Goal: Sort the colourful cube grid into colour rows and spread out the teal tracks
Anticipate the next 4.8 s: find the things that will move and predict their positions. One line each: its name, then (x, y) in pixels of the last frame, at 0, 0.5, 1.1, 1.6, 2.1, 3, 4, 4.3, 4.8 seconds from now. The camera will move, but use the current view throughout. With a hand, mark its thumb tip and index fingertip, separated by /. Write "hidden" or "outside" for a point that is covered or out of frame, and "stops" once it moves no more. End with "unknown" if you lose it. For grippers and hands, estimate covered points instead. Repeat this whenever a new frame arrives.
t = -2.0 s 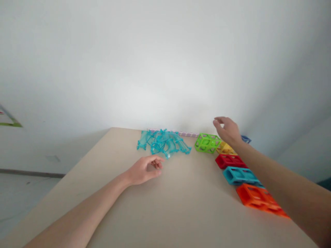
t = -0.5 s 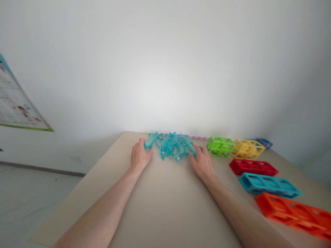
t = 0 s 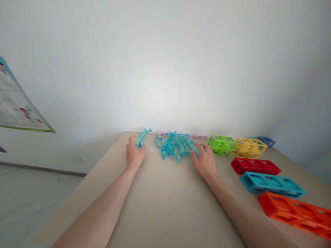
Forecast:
straight teal track half: (143, 138) (144, 143) (147, 144) (146, 144) (151, 149) (168, 162) (168, 164) stops
left hand: (142, 145)/(137, 139) (135, 145)/(135, 144) (146, 148)/(140, 143) (149, 151)/(142, 146) unknown
right hand: (194, 151)/(195, 143) (178, 164)/(172, 162) (168, 176)/(164, 178) (168, 176)/(164, 179) (169, 171)/(165, 166) (177, 158)/(175, 165) (171, 171)/(174, 167) stops

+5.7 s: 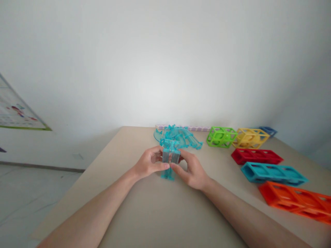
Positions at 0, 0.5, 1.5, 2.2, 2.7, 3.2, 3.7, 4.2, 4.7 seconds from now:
straight teal track half: (167, 158) (169, 169) (173, 154) (204, 159) (208, 160) (225, 163) (227, 165) stops
straight teal track half: (173, 158) (175, 167) (175, 150) (206, 157) (210, 158) (227, 163) (230, 164) stops
left hand: (170, 166)/(170, 156) (164, 149)/(165, 143) (163, 149)/(156, 149) (174, 170)/(175, 169) (173, 168)/(174, 170) (173, 169)/(174, 171) (170, 161)/(170, 165) (167, 155)/(168, 157) (164, 152)/(165, 147)
right hand: (172, 164)/(173, 162) (170, 161)/(170, 167) (184, 161)/(175, 148) (203, 161)/(192, 156) (205, 155)/(205, 153) (221, 157)/(215, 157) (197, 148)/(196, 135) (189, 148)/(190, 143) (183, 149)/(176, 146)

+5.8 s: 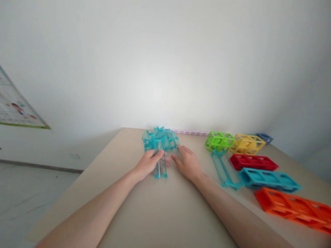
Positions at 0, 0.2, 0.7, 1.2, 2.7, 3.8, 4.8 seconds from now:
straight teal track half: (161, 161) (157, 164) (157, 162) (159, 164) (155, 155) (158, 155) (157, 157)
straight teal track half: hidden (171, 140) (174, 143) (176, 137) (166, 147) (166, 153) (165, 157)
left hand: (165, 149)/(167, 154) (164, 149)/(166, 154) (163, 149)/(165, 153) (165, 150)/(168, 156) (154, 144)/(158, 148) (165, 154)/(163, 146) (162, 161)/(162, 156)
right hand: (174, 155)/(174, 144) (175, 155)/(174, 145) (184, 147)/(186, 144) (177, 148)/(175, 146) (176, 156)/(175, 160) (163, 164)/(166, 167) (163, 165)/(162, 170)

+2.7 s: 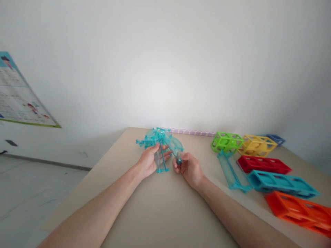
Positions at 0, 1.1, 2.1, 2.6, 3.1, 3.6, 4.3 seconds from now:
straight teal track half: (160, 154) (161, 154) (161, 156) (164, 158) (162, 162) (159, 164) (159, 164)
straight teal track half: (172, 147) (171, 153) (170, 156) (171, 158) (169, 162) (165, 164) (164, 164)
left hand: (160, 143)/(164, 147) (171, 153)/(169, 145) (168, 160)/(168, 156) (169, 157)/(168, 149) (168, 156)/(169, 145) (166, 154)/(166, 149) (165, 153)/(164, 146)
right hand: (183, 155)/(181, 160) (169, 164)/(172, 167) (169, 165)/(168, 169) (170, 163)/(170, 167) (170, 166)/(171, 171) (163, 182)/(164, 174) (162, 177)/(167, 164)

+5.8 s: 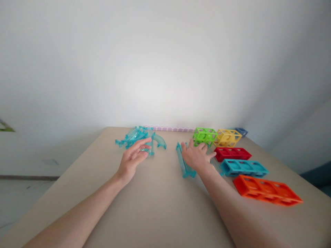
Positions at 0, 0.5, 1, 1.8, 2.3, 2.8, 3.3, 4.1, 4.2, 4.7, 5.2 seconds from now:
curved teal track half: (125, 142) (125, 142) (125, 142) (125, 141) (122, 141) (107, 125) (105, 128) (110, 139) stops
curved teal track half: hidden hidden hidden hidden hidden hidden hidden (137, 149) (137, 149) (130, 136) (126, 134)
left hand: (147, 152)/(150, 140) (145, 152)/(150, 142) (146, 152)/(150, 144) (133, 145)/(136, 139) (129, 141)/(129, 140) (118, 133)/(115, 136) (116, 134)/(114, 137) (143, 143)/(145, 145) (142, 143)/(145, 145) (134, 138)/(134, 139) (130, 140)/(126, 131)
right hand: (184, 143)/(193, 140) (185, 144)/(193, 138) (183, 155)/(183, 142) (150, 163)/(146, 155) (151, 159)/(149, 151) (151, 158)/(150, 147) (149, 160)/(148, 147) (154, 157)/(148, 154) (154, 157)/(148, 155) (153, 154)/(149, 153) (152, 149)/(148, 146)

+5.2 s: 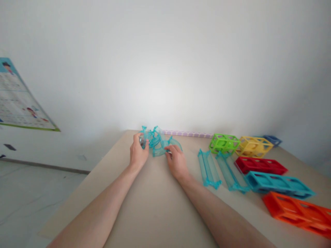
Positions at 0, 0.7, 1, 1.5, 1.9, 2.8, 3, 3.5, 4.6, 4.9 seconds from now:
curved teal track half: (169, 145) (161, 134) (160, 137) (164, 134) stops
curved teal track half: (144, 137) (159, 150) (160, 154) (159, 161) (164, 167) (174, 164) (174, 163) (174, 162) (175, 160) (175, 156)
curved teal track half: hidden hidden hidden (154, 148) (155, 150) (160, 157) (162, 160) (165, 160) (170, 160) (169, 157)
left hand: (148, 143)/(145, 134) (158, 158)/(160, 144) (159, 162)/(161, 147) (159, 149)/(158, 149) (155, 143)/(155, 148) (162, 153)/(160, 156) (166, 159)/(163, 161) (167, 159)/(164, 159) (170, 175)/(170, 166) (170, 174)/(171, 166)
right hand: (169, 153)/(164, 149) (170, 142)/(170, 140) (171, 142)/(168, 141) (162, 151)/(165, 150) (161, 163)/(165, 156) (173, 157)/(173, 158) (173, 153)/(171, 153) (177, 150)/(172, 155) (178, 149)/(173, 156) (176, 150)/(172, 155)

